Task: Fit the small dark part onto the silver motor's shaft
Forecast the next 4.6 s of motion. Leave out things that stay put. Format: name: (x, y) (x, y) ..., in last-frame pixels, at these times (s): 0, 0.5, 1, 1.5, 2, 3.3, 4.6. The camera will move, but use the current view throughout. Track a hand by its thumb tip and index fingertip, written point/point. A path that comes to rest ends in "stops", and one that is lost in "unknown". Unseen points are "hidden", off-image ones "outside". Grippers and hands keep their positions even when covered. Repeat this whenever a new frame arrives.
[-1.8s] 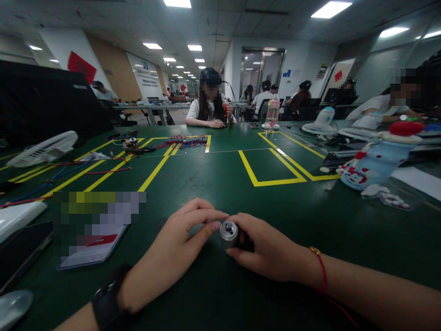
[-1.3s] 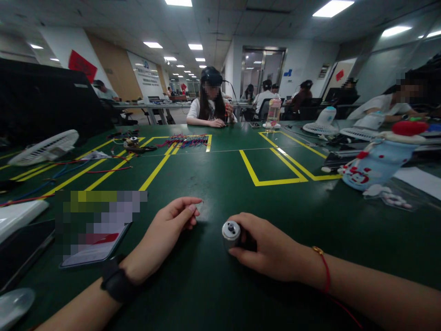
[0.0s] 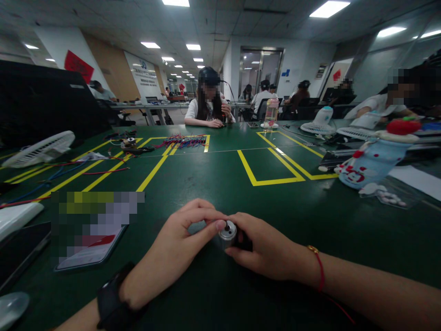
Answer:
small dark metal gear: (227, 224) (215, 243) (213, 246) (213, 246) (213, 244) (226, 227) (226, 226)
left hand: (222, 222)/(230, 221) (213, 244)/(218, 243) (197, 212)/(204, 211) (200, 235)/(211, 229) (214, 244)/(216, 241) (210, 221)/(220, 219) (222, 226)/(234, 221)

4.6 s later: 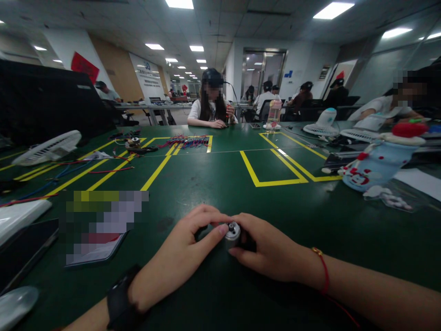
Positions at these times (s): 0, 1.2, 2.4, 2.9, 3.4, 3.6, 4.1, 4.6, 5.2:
small dark metal gear: (230, 226) (215, 243) (217, 242) (231, 225) stops
left hand: (226, 226)/(238, 221) (214, 238)/(225, 236) (215, 243)/(217, 242) (225, 227)/(237, 224) (217, 225)/(230, 229) (206, 219)/(216, 222) (200, 212)/(208, 210) (206, 215)/(212, 212) (228, 227)/(237, 228)

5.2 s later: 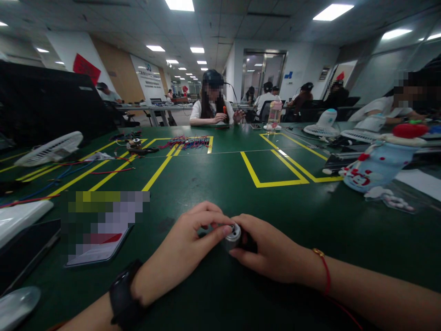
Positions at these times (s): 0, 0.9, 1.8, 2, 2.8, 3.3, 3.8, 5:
small dark metal gear: (233, 228) (217, 244) (216, 246) (216, 246) (219, 242) (232, 225) stops
left hand: (230, 228)/(238, 228) (216, 246)/(221, 245) (201, 219)/(211, 221) (200, 221)/(211, 223) (219, 241)/(221, 241) (228, 226)/(240, 223) (226, 226)/(240, 226) (201, 213)/(209, 213)

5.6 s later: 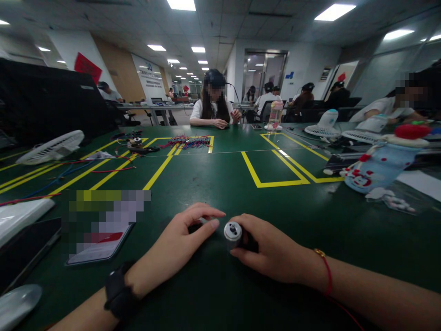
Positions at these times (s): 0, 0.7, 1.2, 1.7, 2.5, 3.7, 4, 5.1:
small dark metal gear: (232, 227) (219, 219) (216, 243) (233, 227) stops
left hand: (217, 220)/(225, 217) (217, 219)/(224, 221) (215, 244)/(221, 244) (196, 203)/(202, 201) (209, 248)/(216, 239) (226, 224)/(238, 220) (209, 212)/(215, 211) (213, 219)/(219, 218)

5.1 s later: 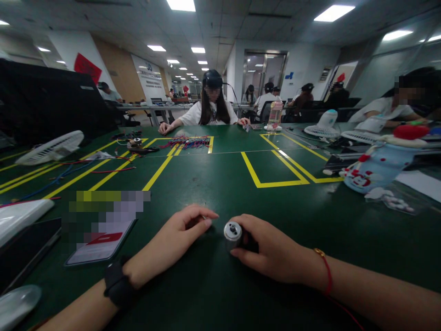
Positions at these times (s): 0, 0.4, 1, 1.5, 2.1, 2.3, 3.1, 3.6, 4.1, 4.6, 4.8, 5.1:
small dark metal gear: (232, 227) (232, 227) (216, 227) (216, 242) (215, 243) (215, 243) (215, 243) (227, 223) (232, 226) stops
left hand: (212, 219)/(219, 218) (230, 227)/(241, 221) (214, 226)/(220, 225) (215, 241)/(223, 239) (200, 210)/(207, 205) (201, 214)/(210, 212) (205, 240)/(213, 236) (221, 222)/(230, 220) (227, 226)/(238, 227) (213, 221)/(232, 223) (205, 214)/(214, 212) (199, 209)/(204, 205)

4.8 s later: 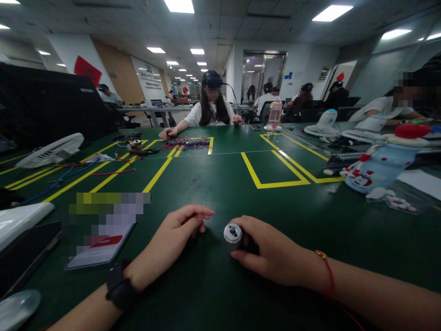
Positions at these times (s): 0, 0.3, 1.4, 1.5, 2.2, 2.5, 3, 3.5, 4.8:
small dark metal gear: (232, 230) (232, 230) (233, 226) (231, 223) (218, 246) (216, 246) (216, 246) (216, 246) (233, 228)
left hand: (205, 216)/(214, 214) (199, 212)/(204, 207) (230, 224)/(236, 231) (227, 221)/(233, 226) (218, 244)/(224, 248) (210, 225)/(218, 226) (198, 211)/(204, 209) (199, 223)/(210, 222) (223, 227)/(241, 223)

